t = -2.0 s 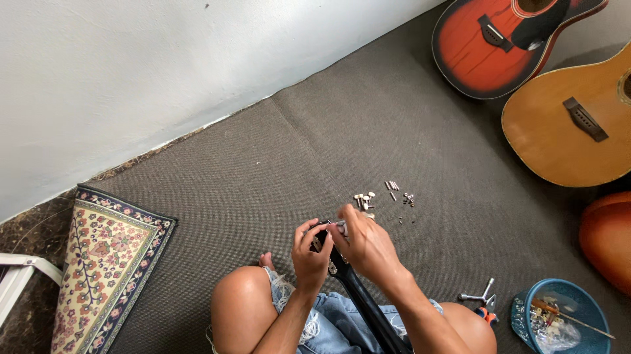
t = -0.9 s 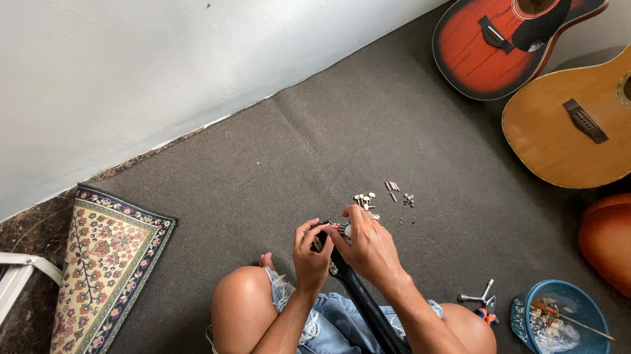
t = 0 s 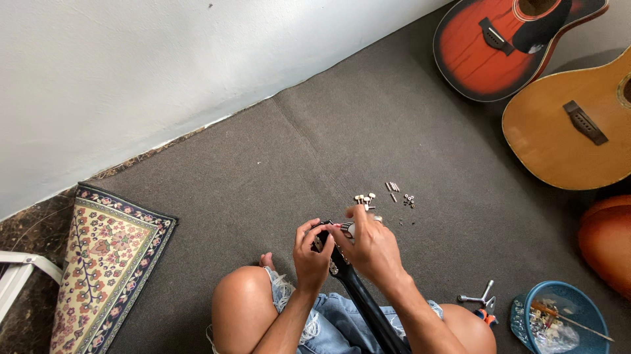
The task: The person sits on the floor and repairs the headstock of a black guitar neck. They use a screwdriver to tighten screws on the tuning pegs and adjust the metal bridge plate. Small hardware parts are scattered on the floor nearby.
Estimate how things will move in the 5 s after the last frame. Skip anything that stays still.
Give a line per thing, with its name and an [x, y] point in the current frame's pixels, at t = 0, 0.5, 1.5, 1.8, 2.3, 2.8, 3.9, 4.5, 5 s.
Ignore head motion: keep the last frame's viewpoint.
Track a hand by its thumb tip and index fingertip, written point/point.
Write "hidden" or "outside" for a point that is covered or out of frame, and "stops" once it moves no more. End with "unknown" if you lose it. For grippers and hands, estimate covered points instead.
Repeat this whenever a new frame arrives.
black guitar neck: [360, 293] [360, 293] [360, 298] [360, 298] [361, 298] [362, 297] [366, 297] [371, 300] [376, 303]
red, white and blue screwdriver: [347, 228] [349, 228] [363, 221] [346, 225] [334, 229] [332, 229] [427, 250] [418, 249] [419, 248]
right hand: [330, 229]/[350, 219] [333, 230]/[349, 223] [350, 219]/[349, 212] [334, 230]/[335, 218] [332, 235]/[328, 220] [332, 235]/[327, 221] [418, 245]/[422, 242] [409, 247]/[413, 242] [408, 245]/[413, 240]

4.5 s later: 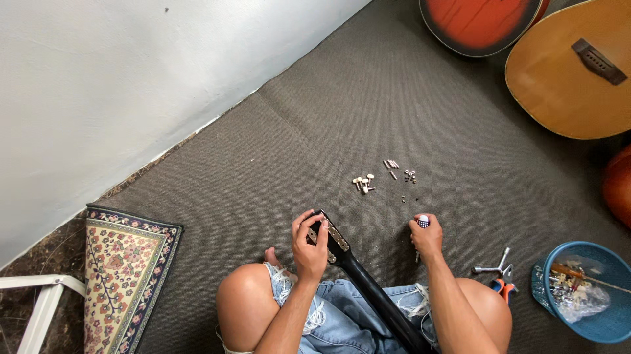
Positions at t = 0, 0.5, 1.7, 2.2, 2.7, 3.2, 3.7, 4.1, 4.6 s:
red, white and blue screwdriver: [422, 225] [423, 224] [427, 208] [355, 235] [349, 255] [351, 253] [351, 253] [354, 251] [359, 248]
right hand: [412, 224]/[416, 219] [411, 222]/[416, 217] [412, 203]/[418, 202] [335, 236]/[337, 225] [336, 251]/[338, 240] [336, 249]/[339, 241] [336, 250]/[339, 240] [339, 250]/[338, 239] [341, 250]/[345, 243]

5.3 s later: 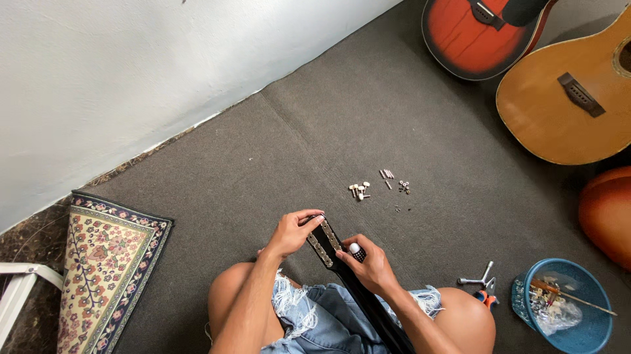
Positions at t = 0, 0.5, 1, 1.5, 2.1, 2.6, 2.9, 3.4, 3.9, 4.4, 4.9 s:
black guitar neck: [359, 289] [359, 289] [359, 288] [359, 289] [363, 294] [364, 295] [363, 297] [365, 295] [371, 302] [376, 304] [376, 304]
red, white and blue screwdriver: [357, 253] [358, 253] [357, 252] [358, 251] [362, 250] [358, 253] [353, 257] [375, 246] [392, 241] [412, 239] [418, 235]
metal tuning peg plate: [330, 234] [331, 234] [331, 233] [331, 233] [334, 231] [334, 232] [333, 232] [347, 218] [363, 208] [393, 198] [400, 206]
right hand: [339, 253]/[344, 248] [341, 252]/[345, 249] [340, 251]/[345, 248] [340, 251]/[344, 249] [346, 248]/[349, 247] [344, 251]/[350, 245] [342, 255]/[347, 251] [353, 242]/[354, 241] [371, 233]/[369, 230] [397, 220]/[394, 216] [403, 220]/[402, 221]

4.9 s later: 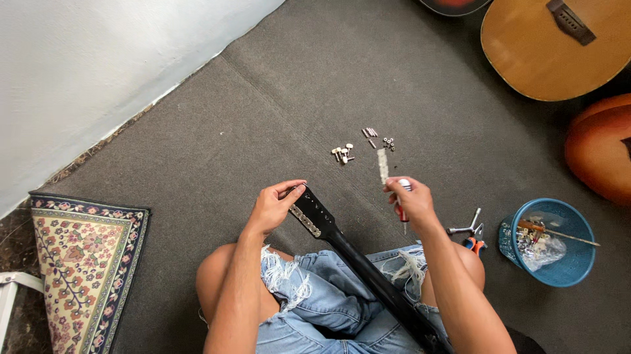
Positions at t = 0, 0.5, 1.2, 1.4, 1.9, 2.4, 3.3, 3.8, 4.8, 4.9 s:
black guitar neck: [366, 270] [360, 264] [361, 263] [361, 264] [363, 271] [366, 267] [360, 257] stops
red, white and blue screwdriver: [404, 195] [352, 181] [359, 188] [364, 207] [351, 240] [356, 236] [361, 233] stops
metal tuning peg plate: [384, 167] [330, 170] stops
left hand: [303, 187]/[306, 179] [301, 186]/[302, 180] [302, 184]/[303, 178] [303, 184]/[303, 179] [289, 181]/[293, 173] [294, 201]/[299, 178] [319, 211]/[297, 173] [316, 209]/[291, 181] [320, 223]/[284, 191] [320, 224]/[284, 191]
right hand: [387, 181]/[386, 182] [341, 182]/[340, 182] [346, 192]/[349, 189] [346, 209]/[356, 207] [331, 246]/[346, 238] [337, 242]/[351, 236] stops

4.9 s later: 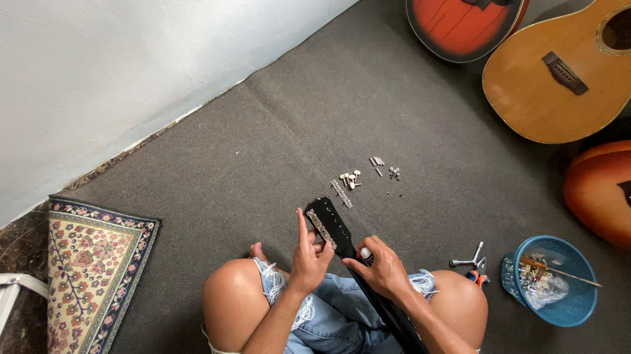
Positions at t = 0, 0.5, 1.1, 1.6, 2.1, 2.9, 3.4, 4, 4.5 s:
red, white and blue screwdriver: [368, 257] [367, 258] [365, 258] [366, 256] [375, 230] [362, 215] [354, 216] [340, 214] [334, 211]
left hand: [328, 244]/[296, 209] [329, 243]/[298, 208] [327, 244]/[299, 209] [330, 241]/[297, 209] [332, 237]/[297, 207] [334, 237]/[313, 208] [328, 231]/[312, 208] stops
right hand: [344, 262]/[361, 258] [345, 262]/[362, 258] [344, 262]/[361, 258] [347, 263]/[361, 255] [377, 215]/[386, 189] [361, 214]/[377, 193] [353, 217]/[366, 202] [332, 216]/[347, 204] [326, 216]/[339, 203]

